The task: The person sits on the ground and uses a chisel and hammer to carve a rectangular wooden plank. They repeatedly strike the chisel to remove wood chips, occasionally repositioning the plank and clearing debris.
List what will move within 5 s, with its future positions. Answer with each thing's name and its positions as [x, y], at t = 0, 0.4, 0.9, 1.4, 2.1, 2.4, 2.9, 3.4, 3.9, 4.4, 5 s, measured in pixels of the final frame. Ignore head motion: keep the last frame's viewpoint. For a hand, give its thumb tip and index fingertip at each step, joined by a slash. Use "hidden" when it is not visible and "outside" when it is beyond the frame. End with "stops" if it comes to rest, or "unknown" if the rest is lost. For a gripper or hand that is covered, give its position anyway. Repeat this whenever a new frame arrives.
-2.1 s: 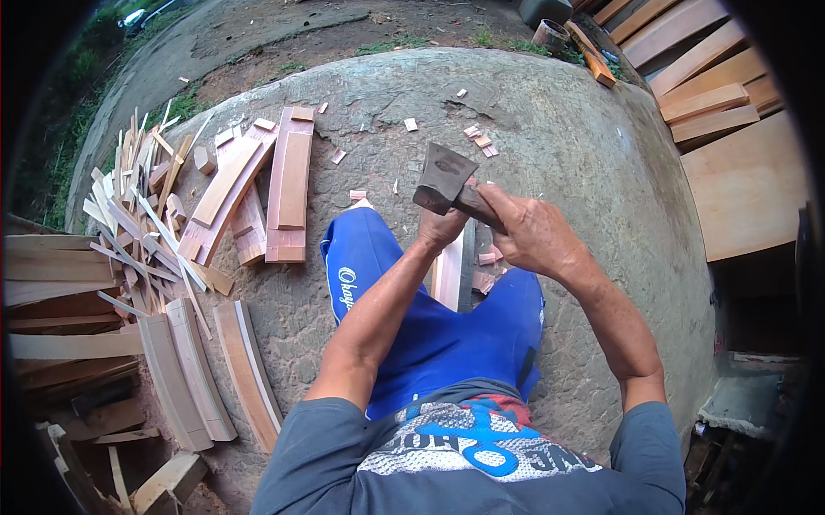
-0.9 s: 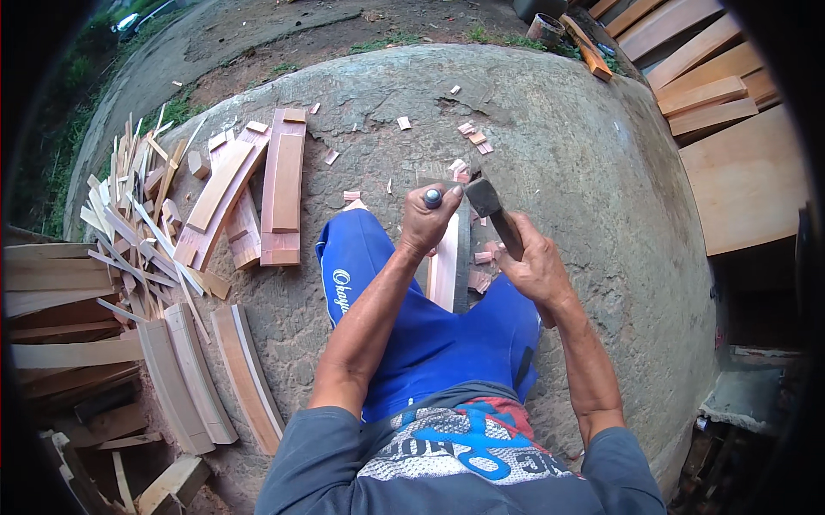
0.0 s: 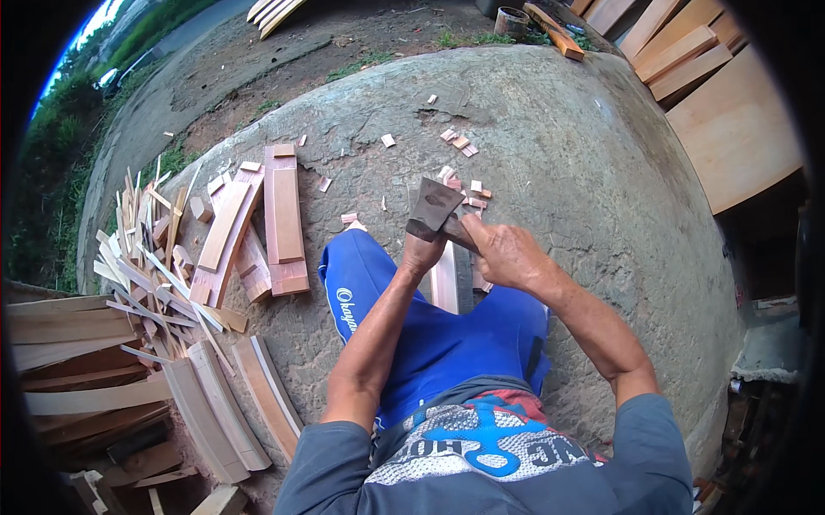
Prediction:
hatchet with wooden handle: [452, 225] [488, 235] [517, 242] [524, 283] [533, 291] [532, 290] [534, 270] [523, 249] [523, 272] [527, 237] [506, 226]
chisel with blue handle: [410, 208] [406, 208] [482, 233] [506, 285] [515, 288] [514, 287] [511, 262] [466, 184] [468, 201] [460, 213] hidden
left hand: [453, 224]/[456, 212] [421, 191]/[421, 214] [408, 214]/[429, 202] [454, 284]/[439, 287] [432, 279]/[397, 275] [452, 286]/[414, 266] [456, 279]/[431, 247] [496, 186]/[484, 182] [495, 191]/[481, 210] [483, 207]/[480, 212] [480, 225]/[477, 217]
right hand: [487, 252]/[480, 228] [480, 263]/[488, 230] [508, 264]/[517, 240] [525, 304]/[531, 290] [531, 307]/[538, 293] [532, 308]/[539, 296] [531, 286]/[538, 272] [509, 260]/[518, 240] [509, 287]/[520, 263] [523, 269]/[532, 235] [520, 254]/[522, 225]

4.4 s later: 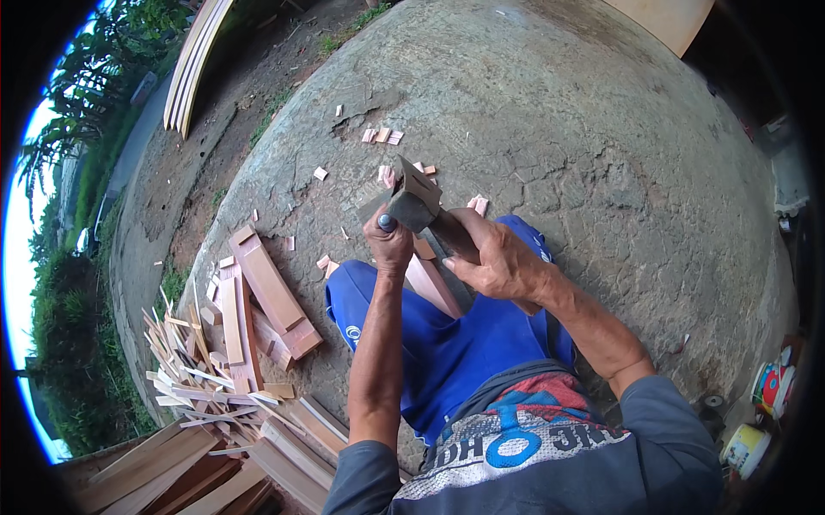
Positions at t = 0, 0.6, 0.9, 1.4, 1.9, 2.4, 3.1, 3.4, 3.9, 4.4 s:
hatchet with wooden handle: [442, 224] [412, 227] [408, 235] [417, 196] [395, 232] [401, 228] [419, 207] [455, 201] [501, 200] [469, 218]
chisel with blue handle: [387, 224] hidden hidden hidden hidden hidden [359, 213] [429, 204] [471, 194] [440, 229]
left hand: [406, 205]/[406, 211] [415, 221]/[410, 214] [411, 226]/[406, 219] [393, 205]/[392, 199] [410, 225]/[401, 215] [401, 228]/[397, 228] [351, 185]/[373, 188] [419, 257]/[376, 251] [403, 280]/[404, 273] [424, 260]/[387, 256]
right hand: [455, 259]/[448, 217] [444, 245]/[428, 217] [441, 244]/[429, 225] [438, 225]/[435, 193] [438, 237]/[419, 212] [433, 237]/[416, 221] [431, 229]/[430, 203] [452, 226]/[451, 201] [489, 215]/[487, 197] [465, 240]/[456, 212]

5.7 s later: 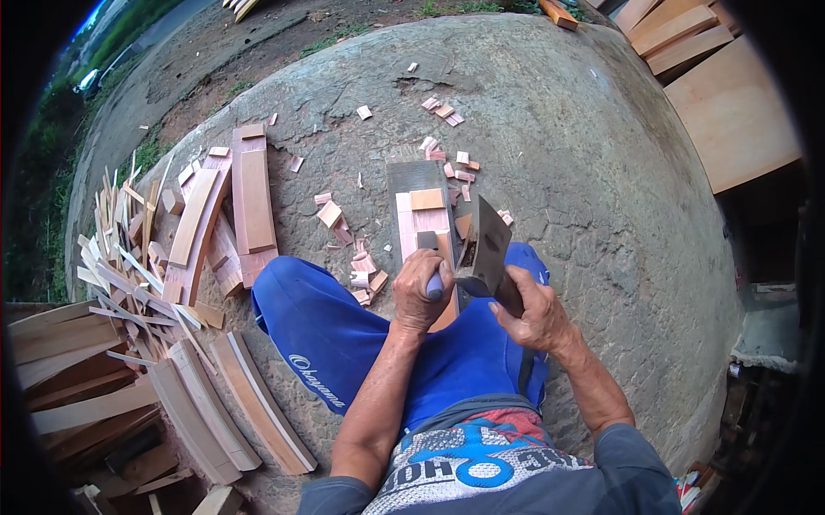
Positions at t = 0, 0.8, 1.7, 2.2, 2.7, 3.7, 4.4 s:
hatchet with wooden handle: [498, 277] [482, 362] [475, 332] [444, 309] [473, 308] [515, 247] [484, 195]
chisel with blue handle: [432, 273] [433, 271] [412, 278] [410, 248] [358, 258] [432, 181] [379, 189]
left hand: [445, 267]/[443, 267] [448, 270]/[444, 261] [422, 272]/[420, 266] [424, 272]/[419, 258] [369, 234]/[364, 224] [460, 169]/[441, 185] [408, 166]/[405, 183]
right hand: [497, 309]/[504, 268] [490, 335]/[486, 330] [499, 344]/[488, 329] [473, 317]/[469, 308] [491, 325]/[489, 307] [510, 274]/[518, 234] [488, 228]/[495, 196]

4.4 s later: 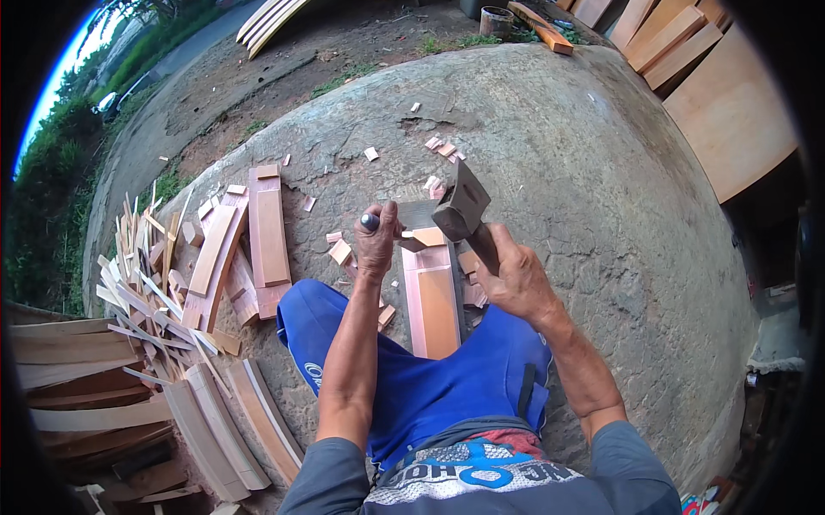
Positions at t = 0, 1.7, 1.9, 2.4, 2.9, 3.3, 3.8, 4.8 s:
hatchet with wooden handle: [476, 233] [475, 232] [477, 213] [465, 224] [519, 261] [522, 289] [525, 294] [522, 265]
chisel with blue handle: [383, 229] [411, 220] [411, 221] [383, 226] [495, 259] [501, 284] [506, 288] [493, 257]
notched pink wooden plank: [431, 291] [431, 291] [431, 291] [431, 291] [428, 292] [423, 294] [396, 317] [442, 278]
left hand: [408, 207]/[407, 223] [436, 213]/[420, 228] [434, 213]/[426, 221] [383, 196]/[389, 217] [436, 287]/[389, 280] [444, 325]/[388, 289] [405, 311]/[382, 319] [446, 265]/[422, 242]
right hand: [480, 263]/[486, 233] [481, 265]/[484, 234] [478, 246]/[480, 209] [466, 252]/[469, 216] [517, 283]/[527, 264] [523, 310]/[532, 295] [527, 309]/[536, 298] [511, 277]/[518, 261]

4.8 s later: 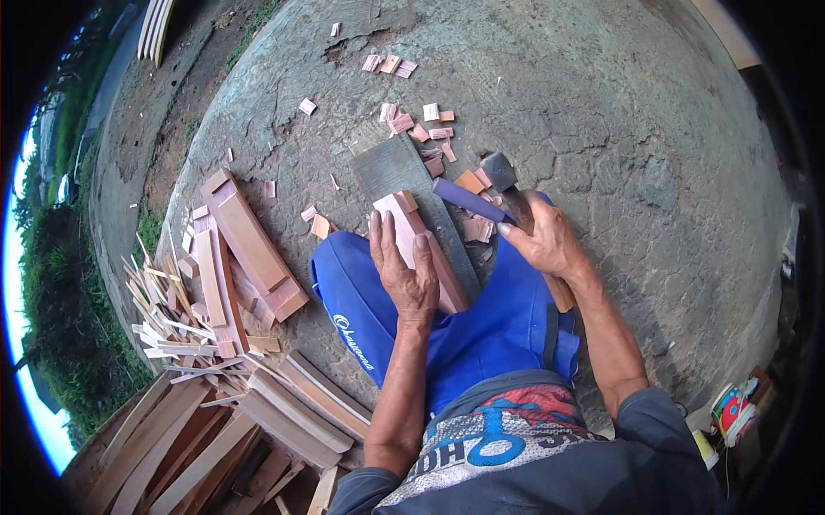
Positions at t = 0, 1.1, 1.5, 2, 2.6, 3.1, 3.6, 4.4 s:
hatchet with wooden handle: [517, 206] [509, 271] [509, 270] [507, 270] [420, 224] [378, 228] [411, 219] [459, 231]
chisel with blue handle: [478, 205] [406, 169] [404, 171] [393, 176] hidden hidden hidden [376, 200]
left hand: [423, 236]/[387, 215] [443, 155]/[421, 184] [439, 156]/[417, 187] [424, 158]/[408, 188] [415, 180]/[411, 164] [415, 188]/[407, 179] [406, 185]/[399, 175] [419, 190]/[419, 188]
right hand: [505, 228]/[512, 199] [488, 306]/[495, 271] [487, 304]/[494, 268] [486, 302]/[493, 261] [460, 245]/[457, 213] [440, 246]/[432, 220] [449, 239]/[443, 214] [471, 272]/[479, 229]

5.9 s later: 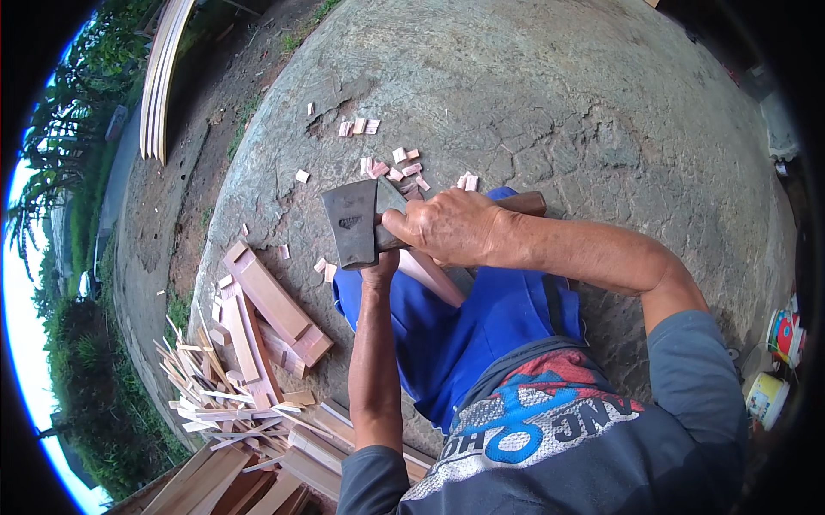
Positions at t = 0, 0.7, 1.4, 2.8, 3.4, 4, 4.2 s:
hatchet with wooden handle: [387, 228] [405, 195] [380, 217] [371, 215] [382, 224] [374, 244] [386, 238]
left hand: [404, 225]/[393, 219] [384, 198]/[383, 192] [389, 213]/[380, 207] [397, 217]/[391, 209] [392, 219]/[387, 216] [406, 228]/[398, 230] [400, 233]/[394, 227]
right hand: [424, 239]/[405, 219] [427, 221]/[417, 182] [411, 226]/[398, 210] [412, 223]/[396, 204] [425, 231]/[412, 209] [409, 238]/[399, 226] [410, 237]/[397, 223]

